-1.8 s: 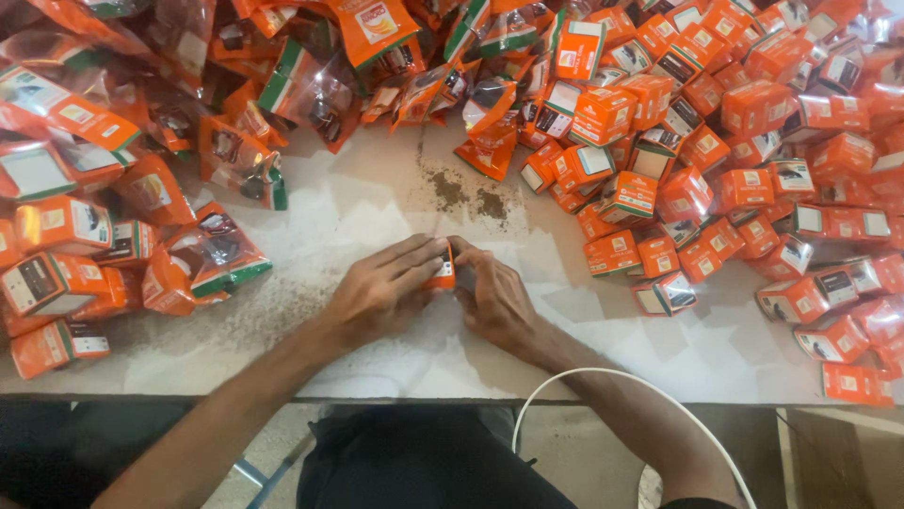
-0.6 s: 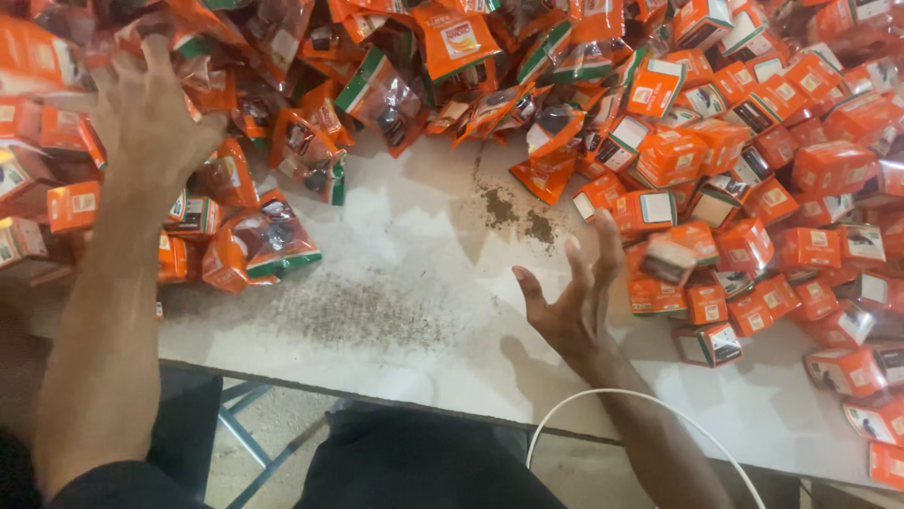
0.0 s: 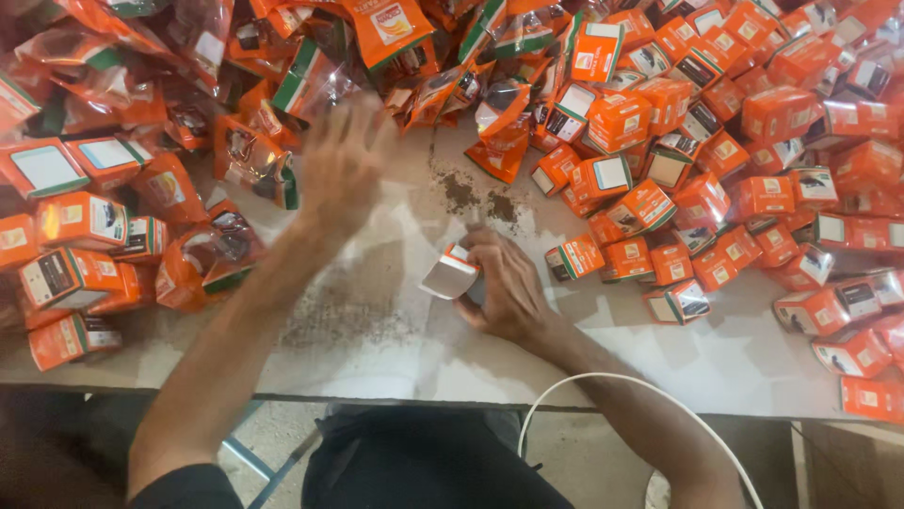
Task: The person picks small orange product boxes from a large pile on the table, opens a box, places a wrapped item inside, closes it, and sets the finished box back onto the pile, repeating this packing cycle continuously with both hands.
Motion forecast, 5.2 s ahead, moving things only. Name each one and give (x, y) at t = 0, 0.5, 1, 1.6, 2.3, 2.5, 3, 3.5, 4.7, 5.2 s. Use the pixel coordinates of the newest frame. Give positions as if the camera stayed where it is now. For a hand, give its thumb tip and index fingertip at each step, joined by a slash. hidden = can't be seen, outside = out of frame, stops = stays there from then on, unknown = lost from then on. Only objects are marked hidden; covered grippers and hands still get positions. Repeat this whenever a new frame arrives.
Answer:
small orange product box: (455, 273) (452, 259) (452, 265) (446, 255) (446, 264) (446, 268) (458, 267) hidden (466, 183) (466, 183)
orange and clear pouch: (319, 85) (371, 188) (446, 254) (446, 256) hidden hidden hidden hidden hidden hidden
small orange product box: hidden hidden hidden hidden hidden hidden outside outside (445, 278) (456, 268)
orange and clear pouch: (226, 247) (226, 247) (226, 247) (226, 247) (226, 247) (226, 247) (226, 247) (226, 247) (268, 237) (370, 274)
left hand: (380, 171)/(385, 140) (374, 206)/(379, 170) (444, 286)/(451, 244) (448, 250)/(448, 236) (432, 256)/(444, 242) (442, 299)/(445, 266) (440, 300)/(445, 285) (125, 186)/(82, 125) (295, 272)/(271, 232) (374, 297)/(365, 282)
right hand: (457, 293)/(475, 256) (458, 284)/(463, 232) (457, 292)/(460, 244) (452, 286)/(468, 239) (457, 291)/(457, 257) (463, 290)/(473, 254) (457, 287)/(456, 241) (501, 227)/(566, 192) (446, 309)/(436, 250) (452, 297)/(459, 245)

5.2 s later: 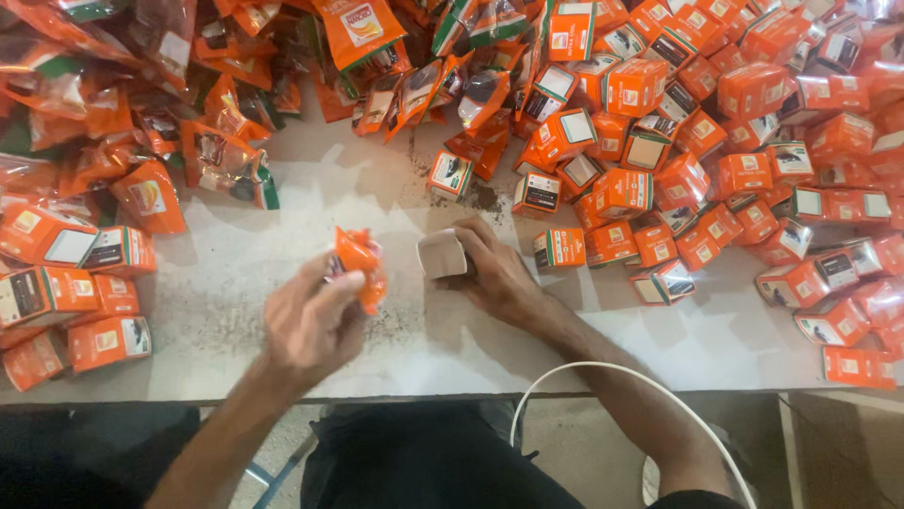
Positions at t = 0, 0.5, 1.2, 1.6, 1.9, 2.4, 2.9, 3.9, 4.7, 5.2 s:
small orange product box: (445, 256) (450, 261) (441, 255) (442, 256) (449, 250) (442, 240) (426, 253) (425, 253) (427, 266) (417, 273)
orange and clear pouch: (359, 267) (445, 259) (437, 256) hidden hidden hidden hidden hidden hidden hidden
left hand: (364, 290)/(354, 275) (441, 282)/(442, 252) (435, 249)/(432, 240) (420, 251)/(433, 243) (431, 250)/(445, 234) (439, 263)/(432, 252) (425, 266)/(418, 259) (437, 270)/(431, 254) (432, 284)/(433, 254) (438, 293)/(430, 252)
right hand: (443, 286)/(447, 234) (456, 281)/(452, 241) (449, 288)/(454, 240) (446, 286)/(441, 247) (447, 284)/(450, 259) (454, 274)/(463, 238) (449, 272)/(454, 232) (452, 264)/(449, 199) (444, 280)/(441, 213) (453, 288)/(448, 218)

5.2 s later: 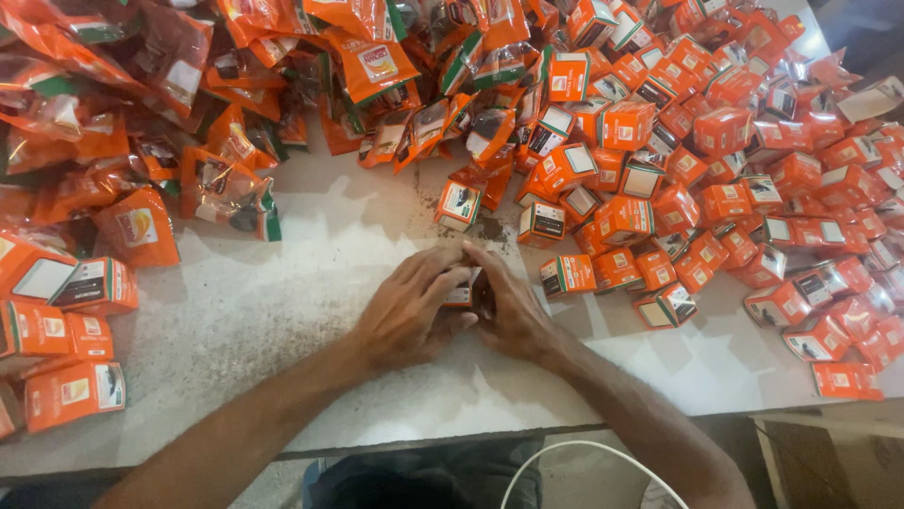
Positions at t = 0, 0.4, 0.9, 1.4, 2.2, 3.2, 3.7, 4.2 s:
small orange product box: (460, 288) (453, 290) (477, 277) (599, 282) hidden hidden hidden hidden
small orange product box: hidden hidden hidden hidden hidden (213, 108) (214, 278) (214, 278)
left hand: (467, 317)/(462, 272) (448, 290)/(448, 244) (455, 236)/(465, 201) (579, 311)/(576, 206) unknown
right hand: (472, 315)/(470, 242) (459, 326)/(455, 261) (485, 296)/(485, 255) (594, 284)/(672, 236) (483, 323)/(481, 289) (452, 295)/(439, 245) (453, 291)/(442, 250) (454, 289)/(445, 254)

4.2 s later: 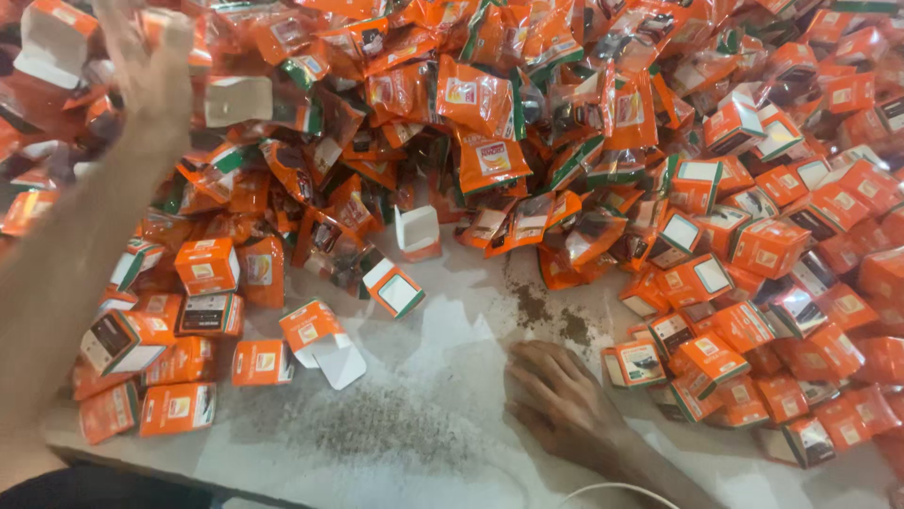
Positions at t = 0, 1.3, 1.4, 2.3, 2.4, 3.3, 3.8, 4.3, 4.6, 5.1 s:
small orange product box: hidden (534, 413) (532, 417) (535, 415) (539, 423) (526, 416) (527, 426) (609, 400) hidden hidden
orange and clear pouch: hidden (488, 312) (483, 330) (542, 437) (542, 434) hidden hidden hidden hidden hidden
small orange product box: (393, 287) (393, 287) (393, 287) (393, 287) (393, 287) (393, 287) (393, 287) (393, 287) (466, 358) (547, 407)
left hand: (180, 4)/outside (482, 332)/(506, 267) (472, 340)/(501, 287) (531, 448)/(535, 436) (536, 434)/(540, 413) (525, 405)/(523, 396) (520, 446)/(528, 428) (438, 394)/(475, 356) (443, 401)/(467, 357) (498, 311)/(523, 268)
right hand: (515, 409)/(513, 371) (532, 444)/(544, 386) (532, 452)/(541, 400) (531, 445)/(549, 414) (530, 446)/(550, 412) (524, 451)/(537, 419) (527, 445)/(559, 417) (582, 405)/(621, 399) (533, 443)/(601, 418) (525, 439)/(559, 397)

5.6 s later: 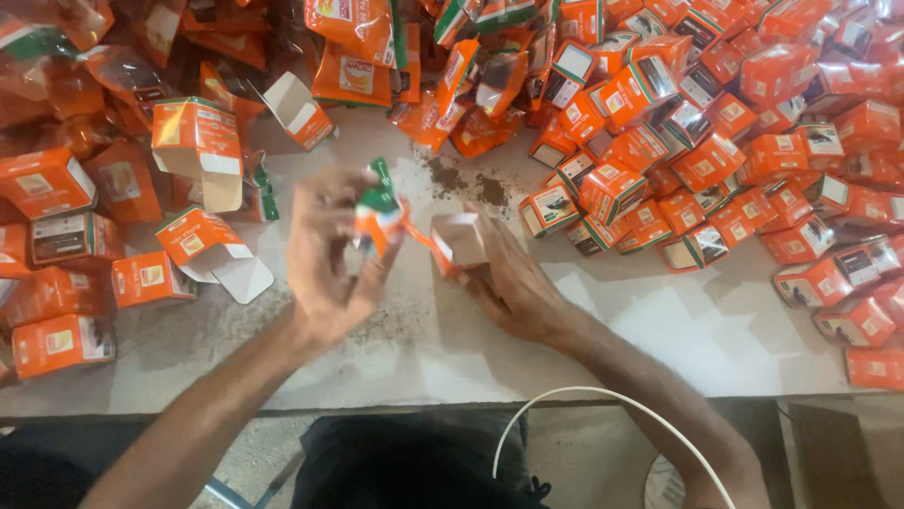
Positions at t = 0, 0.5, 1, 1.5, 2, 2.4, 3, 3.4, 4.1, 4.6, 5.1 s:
small orange product box: (459, 243) (457, 256) (452, 247) (449, 253) (457, 261) (462, 259) (559, 160) (505, 176) stops
small orange product box: (298, 112) (298, 112) (298, 112) (298, 112) (298, 112) (298, 112) (461, 225) (456, 245) (461, 245) (456, 243) (450, 247)
orange and clear pouch: (380, 215) (458, 261) (452, 256) hidden hidden hidden hidden hidden hidden hidden hidden
orange and clear pouch: (421, 120) (421, 120) (421, 120) (421, 120) (421, 120) (421, 120) (421, 120) (431, 111) (463, 237) (457, 252) (449, 250)
orange pouch with green edge: (355, 76) (355, 76) (355, 76) (355, 76) (355, 76) (355, 76) (355, 76) (367, 84) (358, 119) stops
orange pouch with green edge: (353, 23) (353, 23) (353, 23) (353, 23) (353, 23) (353, 23) (353, 23) (330, 31) (313, 77) stops
left hand: (387, 247)/(374, 223) (451, 277)/(450, 258) (449, 237)/(446, 227) (449, 248)/(450, 241) (442, 275)/(454, 258) (433, 287)/(447, 259) (425, 203)/(443, 190) (422, 156)/(465, 92) (446, 269)/(463, 243) (446, 239)/(444, 200) (420, 245)/(446, 230)
right hand: (462, 280)/(475, 210) (463, 282)/(466, 234) (453, 283)/(478, 233) (461, 281)/(458, 256) (458, 281)/(479, 246) (465, 279)/(467, 265) (456, 262)/(461, 213) (455, 277)/(468, 218) (457, 282)/(464, 234) (454, 283)/(469, 235) (450, 285)/(460, 244)

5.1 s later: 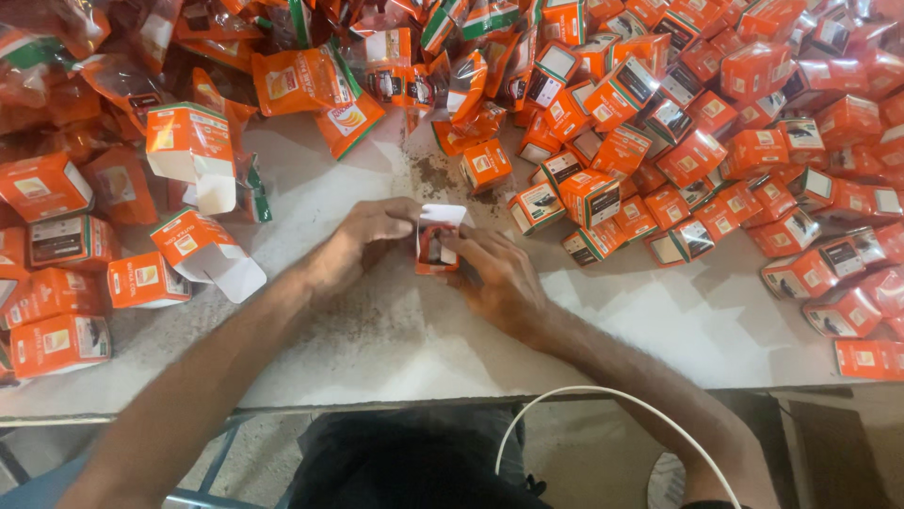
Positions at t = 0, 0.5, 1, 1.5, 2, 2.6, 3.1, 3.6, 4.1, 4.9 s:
small orange product box: (438, 242) (439, 254) (448, 256) (469, 220) (494, 177) stops
small orange product box: (189, 146) (189, 146) (189, 146) (189, 146) (428, 244) (430, 240) (434, 245) (439, 258) (446, 249) (438, 238)
orange pouch with green edge: (347, 120) (347, 120) (347, 120) (347, 120) (347, 120) (351, 133) (354, 189) (367, 231) (440, 251) (439, 245)
orange pouch with green edge: (302, 81) (302, 81) (302, 81) (302, 81) (302, 81) (286, 112) (300, 126) stops
left hand: (410, 241)/(435, 227) (436, 264)/(443, 240) (438, 279)/(432, 263) (305, 110)/(286, 52) (397, 258)/(434, 250) (365, 194)/(357, 156) (349, 236)/(351, 216) (366, 261)/(373, 215) (429, 281)/(440, 246) (432, 226)/(420, 221)
right hand: (441, 280)/(449, 240) (439, 281)/(462, 239) (443, 281)/(470, 235) (514, 185)/(619, 145) (443, 280)/(462, 200) (434, 276)/(448, 224) (435, 277)/(450, 226) (435, 290)/(446, 241) (438, 282)/(444, 233) (441, 275)/(460, 220)

